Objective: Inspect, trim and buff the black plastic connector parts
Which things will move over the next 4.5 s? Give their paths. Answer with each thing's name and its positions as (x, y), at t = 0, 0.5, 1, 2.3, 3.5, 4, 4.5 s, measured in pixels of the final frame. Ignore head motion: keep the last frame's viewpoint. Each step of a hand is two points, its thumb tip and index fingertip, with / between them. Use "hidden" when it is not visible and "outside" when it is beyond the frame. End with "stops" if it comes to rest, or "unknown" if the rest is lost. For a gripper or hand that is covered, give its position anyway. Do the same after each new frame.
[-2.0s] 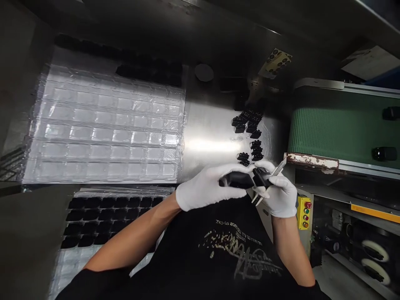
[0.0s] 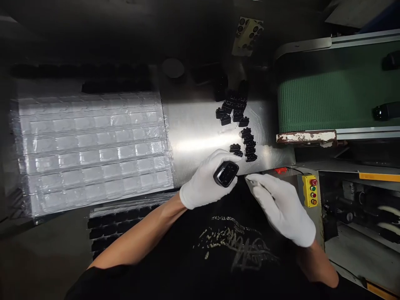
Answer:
black plastic connector part: (226, 173) (221, 178) (218, 179) (231, 175) hidden hidden (334, 215)
slim metal trimming knife: (252, 182) (226, 182) (221, 181) hidden (271, 153) stops
left hand: (236, 176)/(241, 163) (227, 189)/(230, 171) (227, 181)/(221, 175) (234, 183)/(230, 177) unknown
right hand: (255, 184)/(247, 184) (225, 184)/(235, 197) (221, 187)/(232, 197) (254, 195)/(256, 208) (294, 192)/(289, 195) unknown

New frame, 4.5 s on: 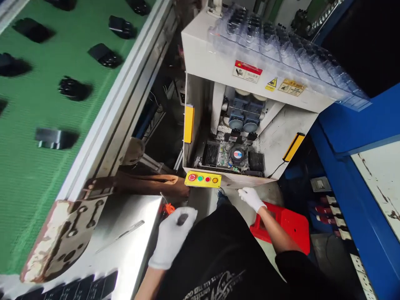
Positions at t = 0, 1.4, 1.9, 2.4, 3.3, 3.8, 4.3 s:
black plastic connector part: (182, 219) (236, 129) (235, 131) (236, 128) (236, 130) (217, 104) (108, 214)
left hand: (195, 213)/(195, 216) (239, 135)/(240, 134) (238, 135)/(241, 134) (238, 134)/(241, 133) (239, 137)/(241, 134) (228, 107)/(225, 106) (124, 209)/(139, 190)
right hand: (237, 189)/(240, 195) (244, 137)/(245, 136) stops

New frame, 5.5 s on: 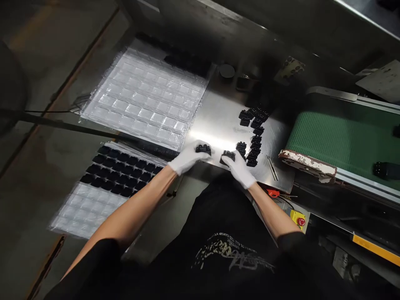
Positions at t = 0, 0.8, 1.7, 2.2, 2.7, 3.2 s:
black plastic connector part: (203, 150) (212, 148) (212, 148) hidden hidden hidden
black plastic connector part: hidden hidden (248, 201) outside outside outside
left hand: (211, 158)/(211, 152) (214, 150)/(217, 147) (256, 199)/(254, 201) outside outside outside
right hand: (220, 156)/(223, 158) (235, 158)/(232, 152) unknown

